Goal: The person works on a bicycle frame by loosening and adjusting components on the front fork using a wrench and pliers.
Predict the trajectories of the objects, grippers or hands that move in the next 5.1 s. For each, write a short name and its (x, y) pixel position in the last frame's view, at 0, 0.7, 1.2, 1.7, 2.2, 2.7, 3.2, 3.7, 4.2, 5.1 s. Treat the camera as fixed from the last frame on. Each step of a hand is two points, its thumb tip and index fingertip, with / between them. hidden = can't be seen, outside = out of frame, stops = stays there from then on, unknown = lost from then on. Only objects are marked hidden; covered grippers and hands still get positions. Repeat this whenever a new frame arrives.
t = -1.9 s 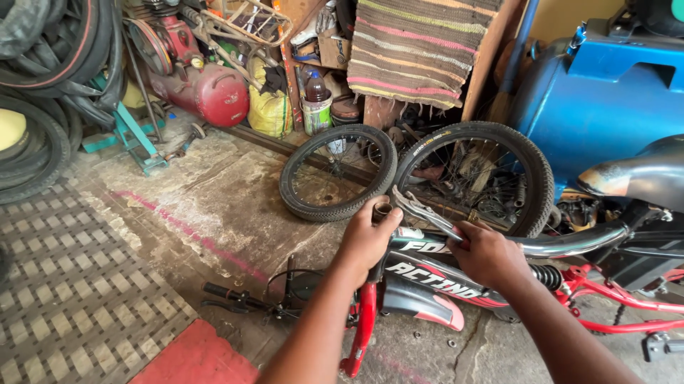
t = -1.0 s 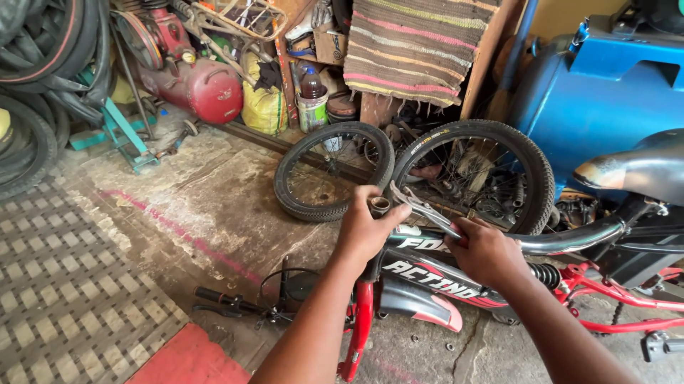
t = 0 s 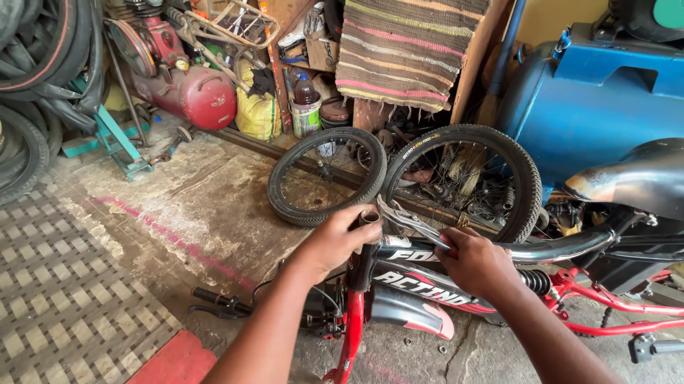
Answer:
left hand: (388, 228)/(380, 213) (398, 230)/(381, 216) (392, 229)/(384, 220) (389, 228)/(383, 217) (392, 235)/(375, 220) (403, 231)/(375, 211) (403, 234)/(383, 212) (395, 235)/(387, 224) stops

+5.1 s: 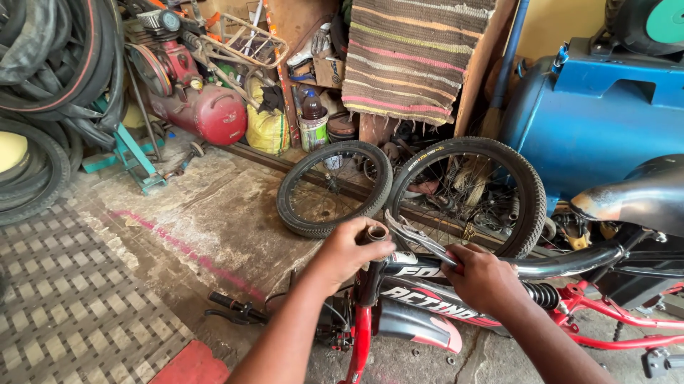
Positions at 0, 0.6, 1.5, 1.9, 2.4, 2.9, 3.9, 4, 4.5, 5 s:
slip-joint pliers with red and black handles: (434, 247) (433, 246) (434, 244) (436, 245) (430, 241) (430, 241) (430, 240) (440, 254) (425, 369) (445, 274)
metal headset lock nut: (376, 233) (377, 232) (376, 230) (376, 231) (305, 259) (273, 353) hidden hidden hidden hidden
black and red bicycle frame with fork: (513, 300) (513, 300) (513, 300) (513, 300) (513, 300) (513, 300) (497, 317) (499, 318) (499, 318) (511, 297)
left hand: (395, 250)/(385, 235) (410, 244)/(383, 228) (403, 240)/(376, 227) (396, 240)/(380, 225) (320, 254)/(305, 249) (277, 349)/(271, 354) (383, 246)/(368, 231) (383, 246)/(367, 230) (384, 250)/(370, 232) (380, 237)/(363, 216)
right hand: (444, 265)/(448, 252) (444, 265)/(447, 251) (443, 264)/(447, 250) (444, 265)/(447, 254) (439, 265)/(448, 243) (434, 264)/(445, 243) (437, 265)/(447, 248) (444, 280)/(451, 259) outside/(433, 370) (447, 287)/(455, 278)

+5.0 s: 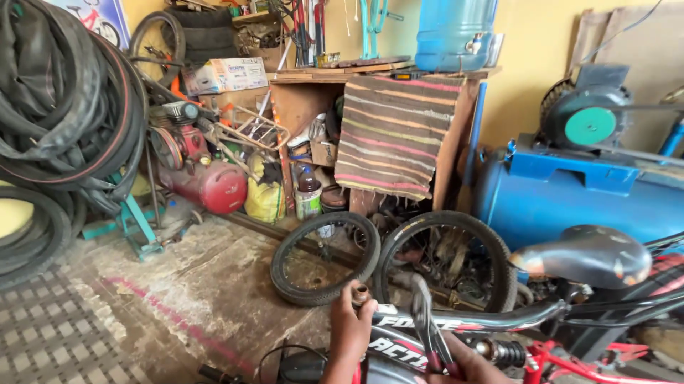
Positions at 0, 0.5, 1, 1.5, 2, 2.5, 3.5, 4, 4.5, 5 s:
slip-joint pliers with red and black handles: (431, 336) (405, 322) (405, 320) (402, 321) (385, 321) (412, 333) (407, 336) (402, 338) stops
black and red bicycle frame with fork: (481, 350) (476, 356) (472, 352) (476, 346) (469, 352) (475, 350) (468, 351) (460, 352) (464, 353) (469, 356)
left hand: (373, 301)/(358, 282) (383, 298)/(384, 305) (387, 311)/(377, 287) (385, 304)/(385, 289) (383, 292)/(383, 289) (379, 314)/(368, 288) (376, 331)/(366, 296) (374, 330)/(369, 299) outside outside/(327, 380)
right hand: (433, 348)/(439, 339) (400, 341)/(401, 342) (403, 348)/(415, 345) (403, 353)/(414, 349) (373, 348)/(378, 344) (449, 358)/(424, 339) (428, 364)/(417, 339) (419, 364)/(425, 351) (424, 362)/(426, 334) (420, 363)/(422, 344)

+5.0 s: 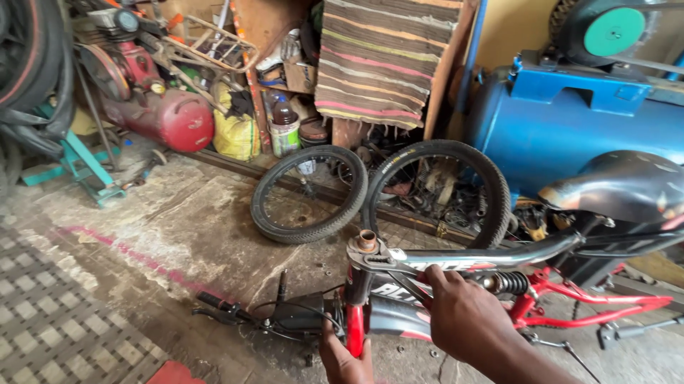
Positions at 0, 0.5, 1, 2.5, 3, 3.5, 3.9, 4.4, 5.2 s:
slip-joint pliers with red and black handles: (408, 275) (417, 261) (417, 248) (349, 239) (352, 236) (385, 242) (405, 260) (432, 286) outside
black and red bicycle frame with fork: (479, 286) (490, 285) (490, 294) (477, 301) (475, 297) (480, 291) (465, 281) (463, 286) (478, 321)
left hand: (369, 339)/(325, 318) (368, 340)/(335, 315) (368, 334)/(333, 310) (358, 329)/(313, 317) (366, 343)/(322, 335) (371, 334)/(338, 329) (364, 335)/(335, 318) (360, 344)/(334, 337) outside
right hand: (434, 300)/(434, 280) (436, 277)/(429, 256) (451, 246)/(433, 236) (360, 252)/(371, 239) (360, 249)/(370, 233) (373, 255)/(380, 219) (389, 265)/(394, 236) (419, 265)/(415, 264) (344, 311)/(342, 309)

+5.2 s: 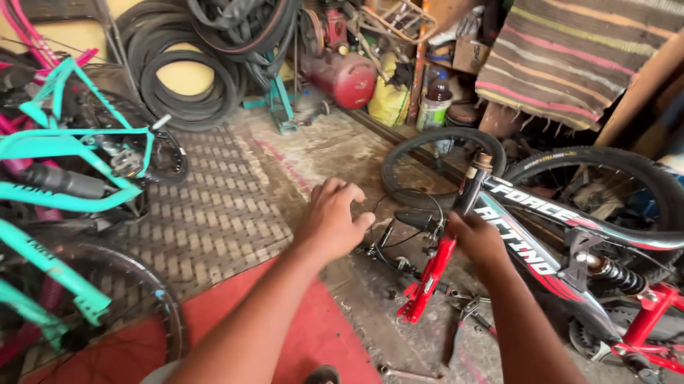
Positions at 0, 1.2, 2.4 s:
left hand: (369, 217)/(357, 200) outside unknown
right hand: (453, 220)/(451, 223) outside unknown

